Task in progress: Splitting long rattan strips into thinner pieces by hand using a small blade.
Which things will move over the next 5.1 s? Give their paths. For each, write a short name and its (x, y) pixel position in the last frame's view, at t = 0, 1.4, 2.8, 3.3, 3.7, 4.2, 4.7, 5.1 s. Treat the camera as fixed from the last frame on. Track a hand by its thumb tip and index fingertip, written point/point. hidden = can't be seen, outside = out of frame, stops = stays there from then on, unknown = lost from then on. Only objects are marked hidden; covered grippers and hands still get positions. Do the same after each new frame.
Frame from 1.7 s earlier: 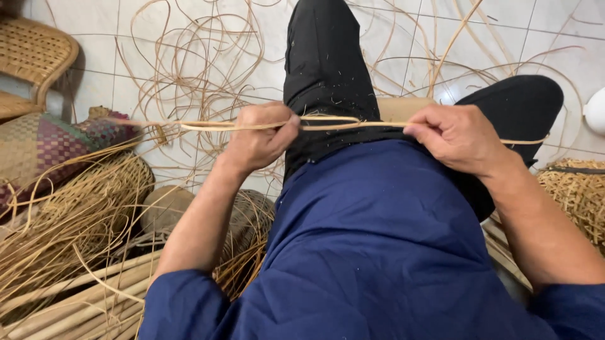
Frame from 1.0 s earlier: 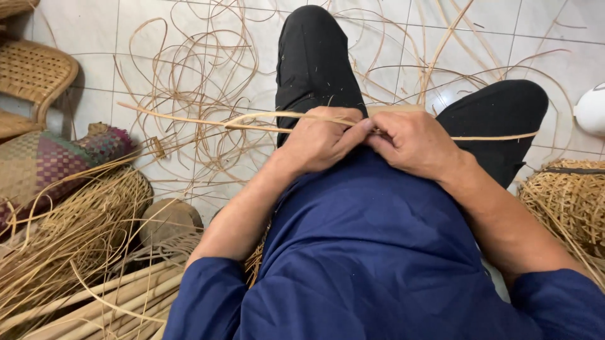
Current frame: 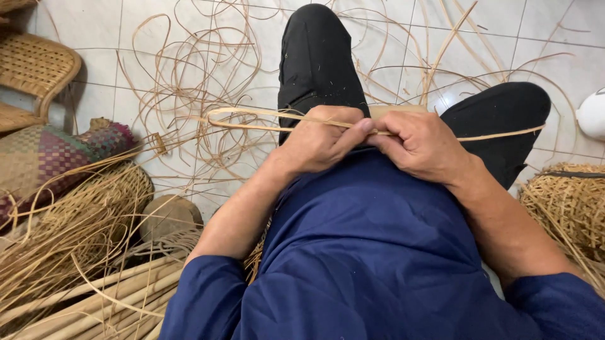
long pale rattan strip: (371, 130) (367, 135) (371, 128) (370, 131) (363, 139) (367, 135) (365, 132) (356, 130)
left hand: (368, 124)/(353, 141) (326, 119)/(317, 133) (325, 117)/(309, 134) (378, 126)/(355, 141) (343, 130)/(336, 146) (332, 112)/(322, 127) (366, 121)/(344, 138) (308, 93)/(315, 119)
right hand: (373, 137)/(376, 138) (388, 144)/(388, 148) (406, 148)/(401, 134) (375, 136)/(379, 140) (380, 143)/(379, 146) (381, 141)/(380, 137) (370, 137)/(370, 141) (388, 139)/(382, 141)

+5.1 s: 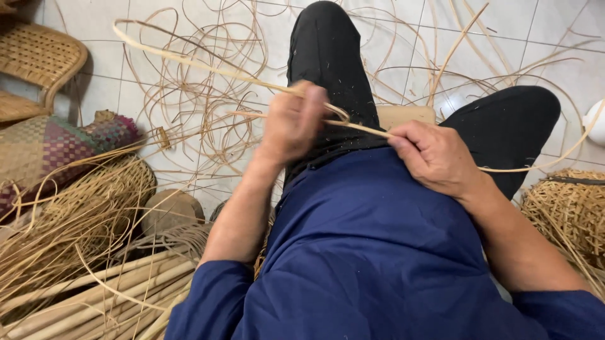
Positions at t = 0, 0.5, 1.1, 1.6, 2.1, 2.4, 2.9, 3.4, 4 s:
long pale rattan strip: (364, 128) (374, 124) (362, 128) (378, 133) (375, 136) (369, 135) (362, 134) (374, 129) (362, 147)
left hand: (316, 89)/(323, 116) (371, 125)/(350, 121) (306, 88)/(321, 114) (374, 131)/(364, 134) (366, 129)/(347, 127) (361, 123)/(343, 130) (321, 119)/(323, 142) (367, 129)/(354, 137) (351, 141)/(338, 160)
right hand: (396, 138)/(389, 140) (373, 131)/(373, 130) (394, 137)/(392, 141) (390, 135)/(383, 133) (380, 136)/(377, 137) (383, 137)/(383, 137) (421, 139)/(412, 134) (378, 138)/(381, 140) (375, 146)/(372, 149)

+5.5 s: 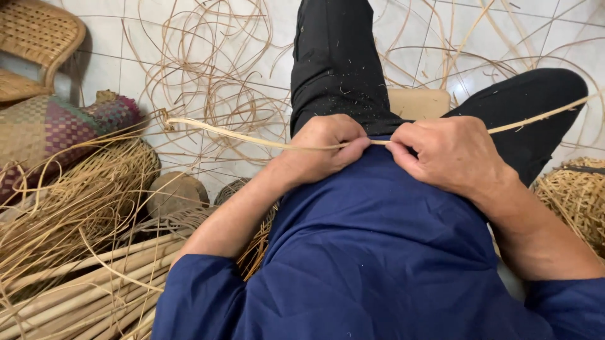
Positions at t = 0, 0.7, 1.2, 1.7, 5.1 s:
long pale rattan strip: (378, 143) (416, 118) (398, 64) hidden hidden
left hand: (362, 144)/(359, 145) (247, 113)/(253, 98) (224, 64)/(235, 71) (136, 49)/(114, 35) unknown
right hand: (396, 140)/(407, 145) (442, 126)/(428, 115) (522, 155)/(505, 131) unknown

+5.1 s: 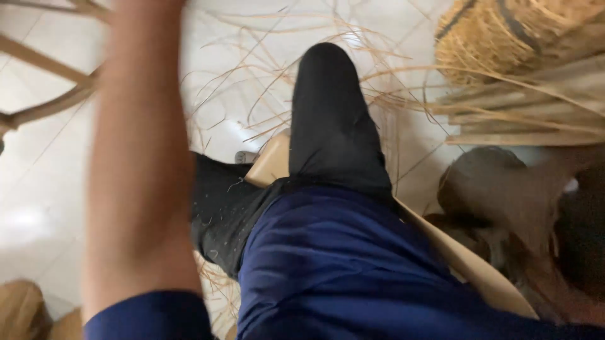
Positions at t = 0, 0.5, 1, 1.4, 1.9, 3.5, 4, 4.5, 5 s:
long tan rattan strip: hidden hidden hidden hidden hidden (51, 318) (54, 315) (57, 310) outside

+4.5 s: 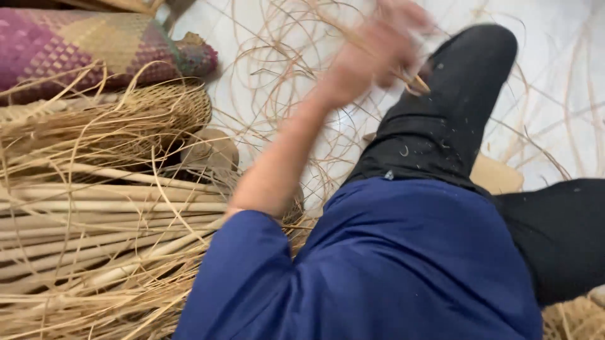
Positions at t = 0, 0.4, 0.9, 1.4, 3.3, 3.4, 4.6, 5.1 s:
long tan rattan strip: (414, 83) (486, 101) (497, 117) (458, 108) (462, 50) (510, 58) (460, 117) (457, 107)
left hand: (408, 47)/(419, 68) (515, 39)/(554, 67) (422, 47)/(439, 81) (394, 141)/(394, 143) unknown
right hand: (530, 209)/(581, 142) (466, 177)/(472, 165) (525, 156)/(522, 146) outside/(597, 212) outside outside (535, 176)/(514, 169) (549, 181)/(525, 178)

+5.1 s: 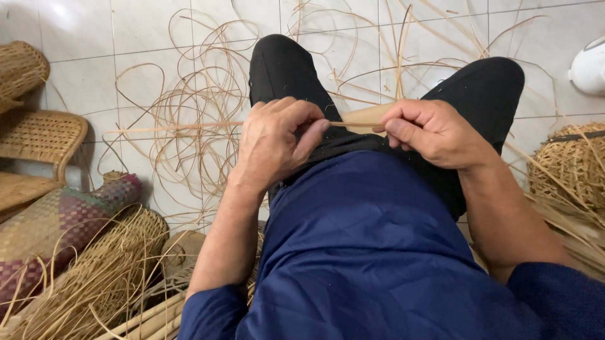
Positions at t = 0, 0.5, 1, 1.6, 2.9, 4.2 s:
long tan rattan strip: (284, 123) (277, 138) (275, 147) (279, 131) (272, 147) (301, 115)
left hand: (326, 124)/(320, 121) (360, 147)/(355, 148) (360, 147)/(357, 146) (366, 142)/(363, 134) (358, 143)/(363, 140) (377, 161)/(379, 151)
right hand: (390, 123)/(378, 131) (383, 153)/(376, 155) (380, 150)/(373, 141) (381, 143)/(377, 143) (387, 150)/(379, 145) (407, 168)/(394, 160)

